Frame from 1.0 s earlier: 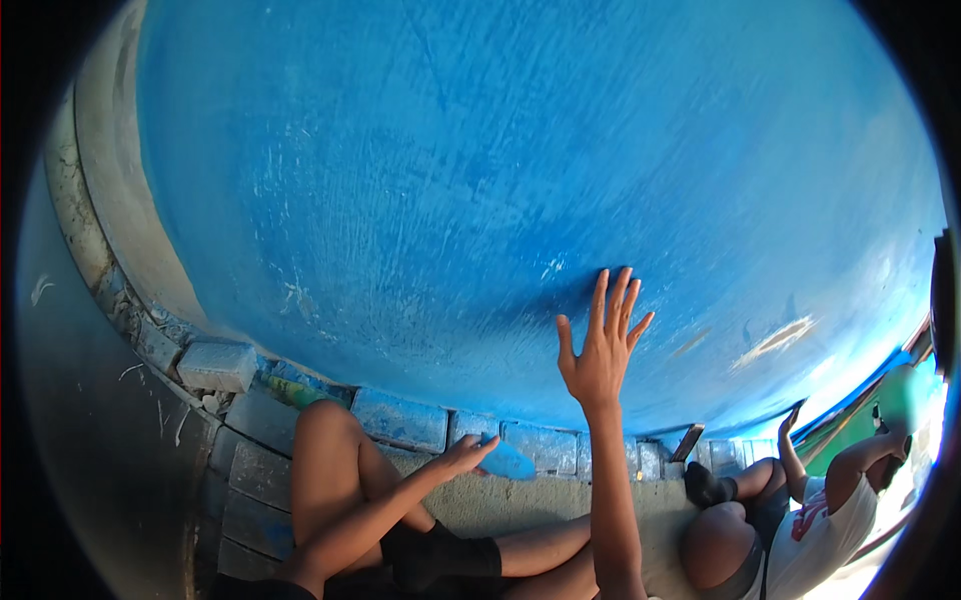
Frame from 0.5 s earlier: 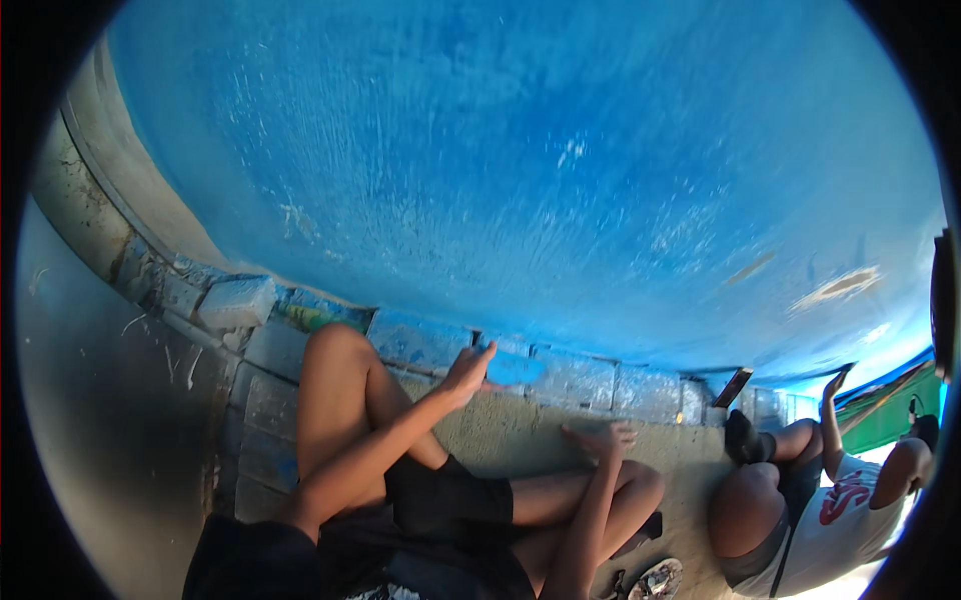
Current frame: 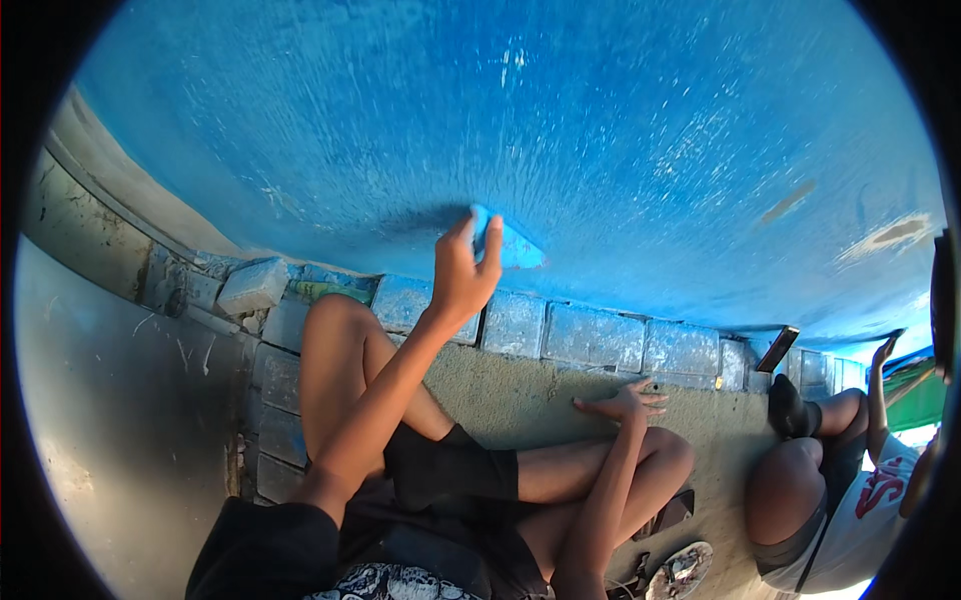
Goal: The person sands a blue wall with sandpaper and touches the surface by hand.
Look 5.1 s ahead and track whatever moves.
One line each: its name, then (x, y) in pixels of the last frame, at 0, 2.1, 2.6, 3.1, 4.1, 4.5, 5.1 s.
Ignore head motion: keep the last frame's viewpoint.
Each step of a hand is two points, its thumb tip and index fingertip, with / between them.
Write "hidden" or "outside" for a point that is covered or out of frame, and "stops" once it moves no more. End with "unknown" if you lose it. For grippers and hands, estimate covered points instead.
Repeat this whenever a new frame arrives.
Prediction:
blue sandpaper pad: (508, 243) (501, 257) (528, 239) (514, 252) (520, 230) (527, 236) (523, 253)
left hand: (497, 227)/(488, 245) (520, 259)/(508, 261) (542, 247)/(528, 252) (522, 252)/(510, 262) (534, 244)/(530, 241) (538, 258)/(523, 255) (531, 256)/(520, 259)

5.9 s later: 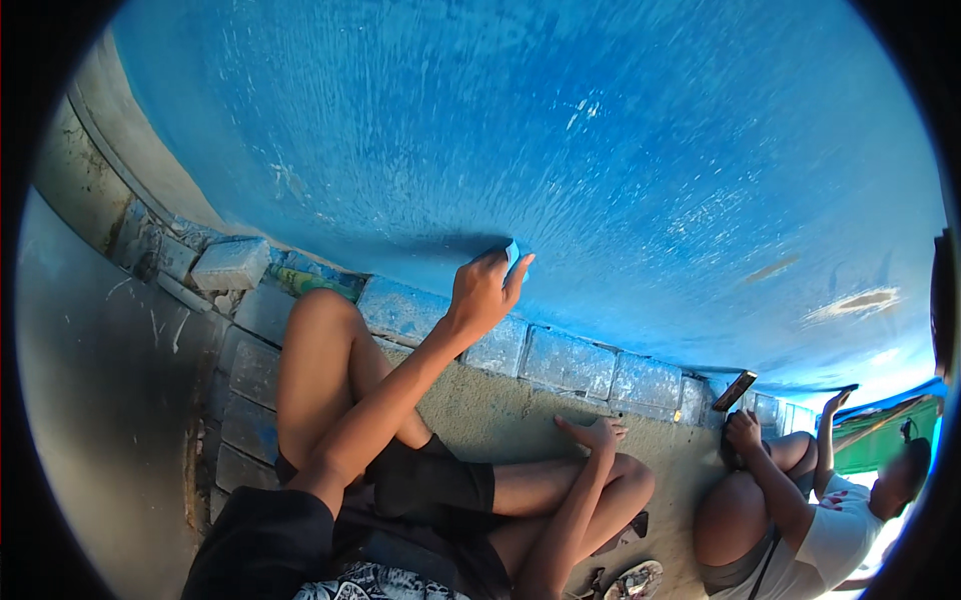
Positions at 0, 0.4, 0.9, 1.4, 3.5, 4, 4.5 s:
blue sandpaper pad: (517, 258) (515, 262) (470, 280) (498, 257) (488, 276) (500, 276) (501, 267)
left hand: (528, 273)/(513, 276) (521, 270)/(510, 276) (494, 279)/(482, 287) (505, 260)/(494, 273) (502, 274)/(490, 291) (509, 277)/(491, 300) (514, 269)/(500, 290)

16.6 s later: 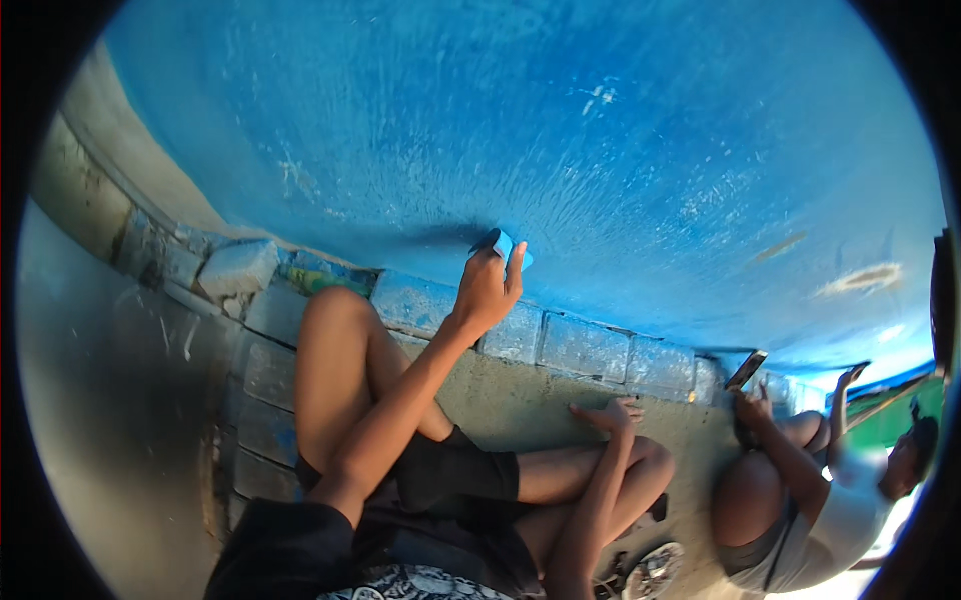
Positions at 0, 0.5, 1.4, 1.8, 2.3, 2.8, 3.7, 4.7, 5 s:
blue sandpaper pad: (508, 249) (485, 267) (494, 266) (501, 271) (479, 256) (486, 275) (484, 257) (484, 267) (492, 247)
left hand: (525, 253)/(516, 269) (501, 272)/(490, 283) (505, 267)/(497, 276) (507, 269)/(499, 278) (490, 256)/(482, 264) (494, 270)/(483, 277) (494, 255)/(486, 264) (490, 261)/(483, 267) (497, 244)/(491, 258)
right hand: (576, 410)/(643, 403) (559, 407)/(628, 396) stops

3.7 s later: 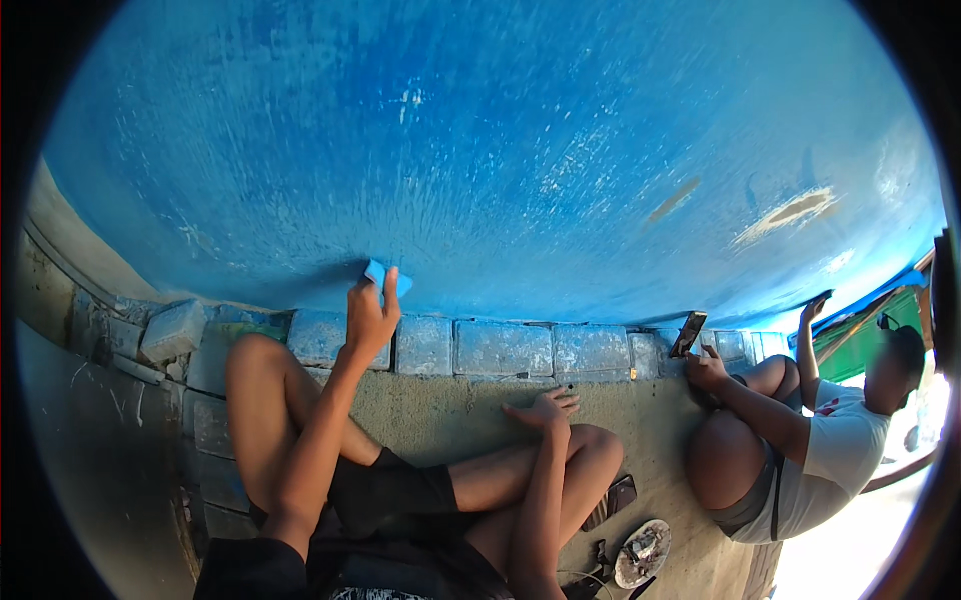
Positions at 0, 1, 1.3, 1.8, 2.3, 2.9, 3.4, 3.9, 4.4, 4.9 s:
blue sandpaper pad: (386, 279) (388, 289) (390, 268) (381, 288) (383, 295) (418, 276) (394, 290) (409, 285) (392, 272) (386, 285)
left hand: (394, 275)/(390, 286) (392, 282)/(389, 289) (393, 265)/(393, 279) (390, 281)/(388, 292) (394, 287)/(390, 300) (415, 282)/(411, 295) (400, 287)/(399, 298) (407, 291)/(397, 300) (390, 281)/(387, 292) (393, 284)/(392, 290)

